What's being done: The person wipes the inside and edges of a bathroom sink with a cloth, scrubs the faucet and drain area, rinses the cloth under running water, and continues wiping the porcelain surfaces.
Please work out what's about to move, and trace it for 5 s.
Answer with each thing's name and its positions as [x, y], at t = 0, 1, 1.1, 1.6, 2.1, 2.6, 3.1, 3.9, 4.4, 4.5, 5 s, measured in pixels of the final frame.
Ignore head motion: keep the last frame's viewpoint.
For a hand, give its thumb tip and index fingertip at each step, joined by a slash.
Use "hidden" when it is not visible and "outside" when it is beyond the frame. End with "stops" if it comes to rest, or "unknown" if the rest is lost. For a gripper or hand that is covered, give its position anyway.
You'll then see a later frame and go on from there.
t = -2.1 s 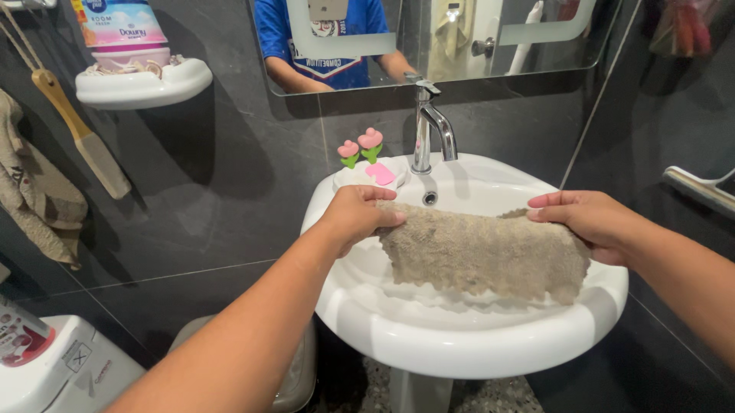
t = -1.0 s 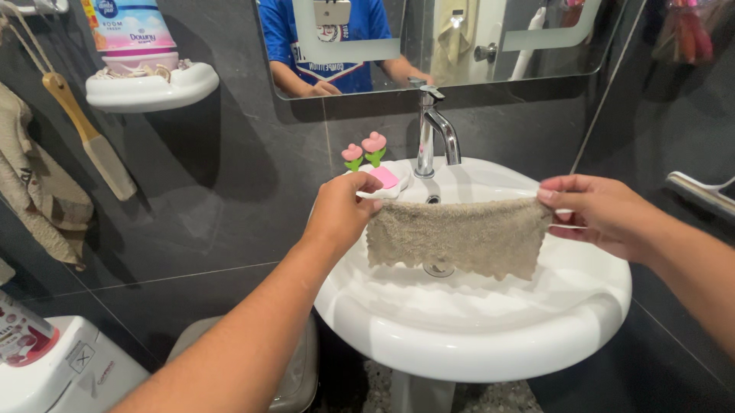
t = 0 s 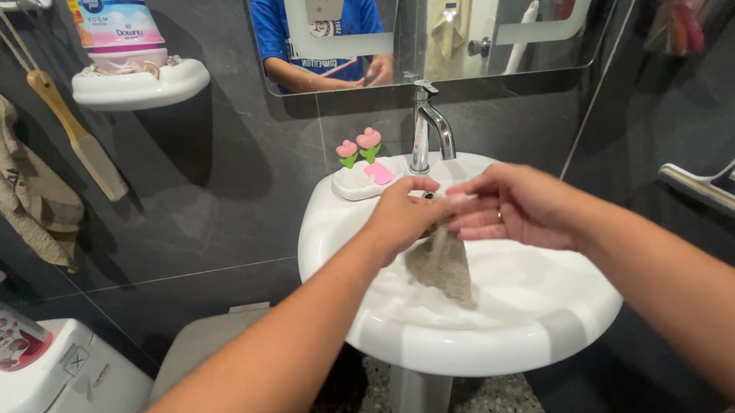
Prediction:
beige cleaning cloth: [441, 264] [437, 332] [447, 342] [433, 305] [432, 290] [436, 297] [435, 299] [451, 276] [456, 273] stops
left hand: [454, 207]/[437, 191] [426, 312]/[404, 314] [437, 330]/[404, 333] [434, 328]/[414, 327] [436, 329]/[422, 324] [434, 337]/[425, 326] [427, 335]/[425, 342] [421, 336]/[413, 317] [419, 332]/[410, 329] stops
right hand: [476, 185]/[455, 195] [432, 311]/[432, 323] [438, 326]/[433, 337] [417, 324]/[417, 321] [423, 327]/[403, 318] [449, 268]/[433, 270] [435, 264]/[441, 268] [436, 267]/[429, 256] [433, 265]/[435, 261] stops

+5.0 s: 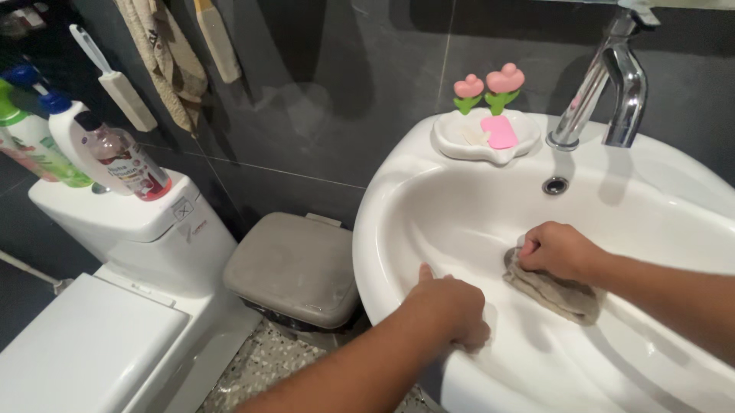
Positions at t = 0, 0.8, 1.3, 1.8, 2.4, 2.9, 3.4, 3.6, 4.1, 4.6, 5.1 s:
beige cleaning cloth: [554, 288] [611, 349] [589, 329] [577, 328] [517, 276] [591, 350] [563, 279] [553, 269] [666, 316] [626, 369] [509, 353]
left hand: [470, 344]/[460, 331] [472, 342]/[464, 346] [471, 349]/[461, 336] [469, 348]/[462, 337] [470, 346]/[461, 332] [468, 345]/[461, 333] [471, 351]/[460, 334] [471, 350]/[460, 336] [480, 337]/[471, 325] [479, 316]/[488, 299] [486, 324]/[474, 327]
right hand: [520, 261]/[529, 261] [581, 336]/[579, 324] [537, 288]/[536, 261] [523, 312]/[530, 309] [515, 252]/[515, 253] [562, 323]/[546, 314] [565, 261]/[555, 251] [564, 272]/[545, 253] [654, 331]/[644, 295] [584, 378]/[605, 357] [479, 355]/[489, 348]

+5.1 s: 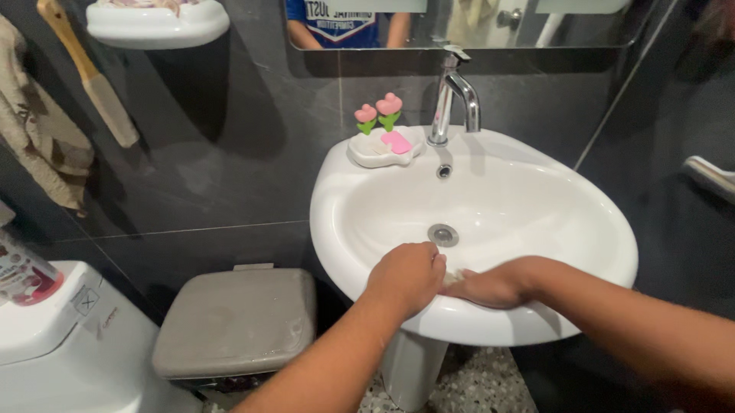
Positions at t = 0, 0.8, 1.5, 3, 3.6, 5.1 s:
beige cleaning cloth: [457, 281] [508, 292] [404, 302] [578, 223] [524, 168] [527, 168]
left hand: [440, 257]/[432, 267] [443, 257]/[434, 268] [415, 222]/[417, 230] [602, 256]/[576, 246] [616, 262]/[578, 264] [618, 259]/[577, 264]
right hand: [441, 285]/[443, 289] [521, 303]/[499, 278] [408, 301]/[418, 287] [578, 221]/[569, 198] [520, 161]/[528, 144] [529, 174]/[529, 147]

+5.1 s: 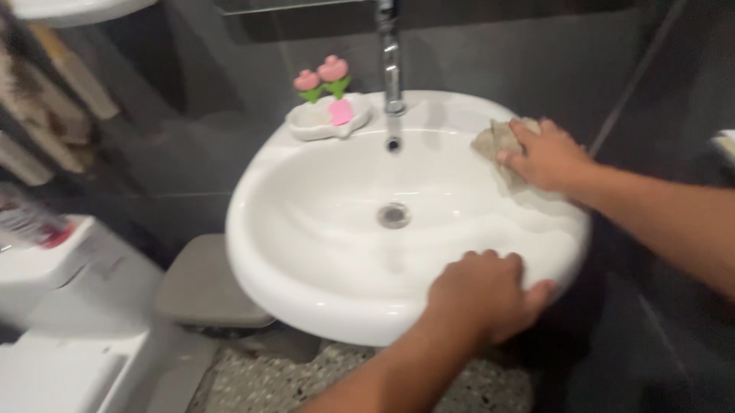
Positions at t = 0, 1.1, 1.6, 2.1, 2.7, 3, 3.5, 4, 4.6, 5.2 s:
beige cleaning cloth: [505, 149] [558, 217] [570, 255] [535, 302] [444, 317] [391, 324] [309, 312] [268, 289] [241, 258] [250, 216]
left hand: [549, 285]/[509, 282] [542, 250]/[529, 218] [589, 302]/[550, 246] [526, 333]/[494, 284] [426, 368]/[415, 305] [374, 369]/[377, 304] [303, 348]/[308, 279] [270, 321]/[281, 253] [242, 284]/[265, 224] [239, 251]/[273, 189]
right hand: [504, 157]/[514, 121] [541, 252]/[540, 229] [579, 290]/[533, 230] [524, 322]/[491, 283] [429, 359]/[409, 296] [370, 361]/[374, 307] [301, 341]/[317, 283] [255, 311]/[277, 260] [221, 271]/[255, 220] [231, 236]/[269, 185]

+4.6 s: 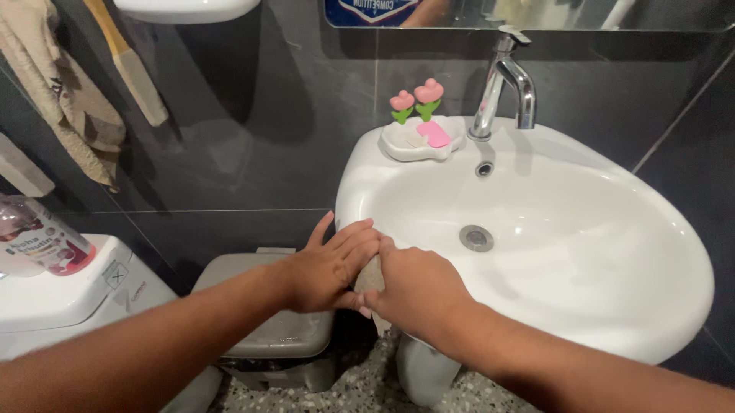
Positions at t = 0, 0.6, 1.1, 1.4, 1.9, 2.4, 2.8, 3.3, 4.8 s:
beige cleaning cloth: [372, 282] [362, 236] [354, 206] [358, 191] [361, 180] [358, 199] [365, 250] [449, 316] hidden
left hand: [368, 311]/[384, 245] [346, 274]/[377, 206] [343, 233]/[357, 186] [344, 204]/[362, 180] [343, 202]/[357, 181] [351, 252]/[357, 194] [384, 301]/[378, 229] [432, 337]/[425, 287] [579, 401]/[585, 331]
right hand: [370, 299]/[390, 241] [353, 258]/[386, 203] [345, 228]/[358, 175] [342, 202]/[359, 162] [350, 201]/[365, 161] [347, 249]/[363, 186] [376, 286]/[387, 246] [453, 344]/[463, 314] [624, 387]/[630, 352]

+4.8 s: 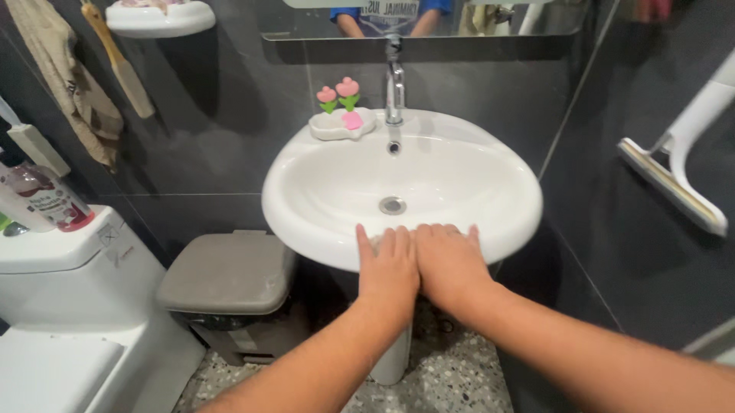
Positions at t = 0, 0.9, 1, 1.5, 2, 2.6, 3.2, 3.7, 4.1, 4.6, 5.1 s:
beige cleaning cloth: hidden [264, 211] [261, 207] [264, 182] [267, 161] [277, 144] [286, 148] [286, 139] [277, 153] [275, 153] [277, 168]
left hand: [402, 285]/[405, 234] [267, 266]/[289, 202] [263, 259]/[284, 197] [262, 223]/[270, 168] [256, 196]/[274, 171] [267, 156]/[277, 158] [223, 165]/[236, 171] [218, 169]/[232, 175] [234, 180]/[252, 156] [254, 197]/[271, 150] [256, 211]/[279, 175]
right hand: [420, 267]/[426, 244] [286, 244]/[297, 222] [276, 237]/[291, 216] [258, 212]/[277, 180] [254, 196]/[268, 154] [267, 171]/[277, 140] [286, 147]/[300, 122] [287, 151]/[298, 119] [273, 172]/[283, 139] [271, 189]/[277, 149] [264, 210]/[276, 173]

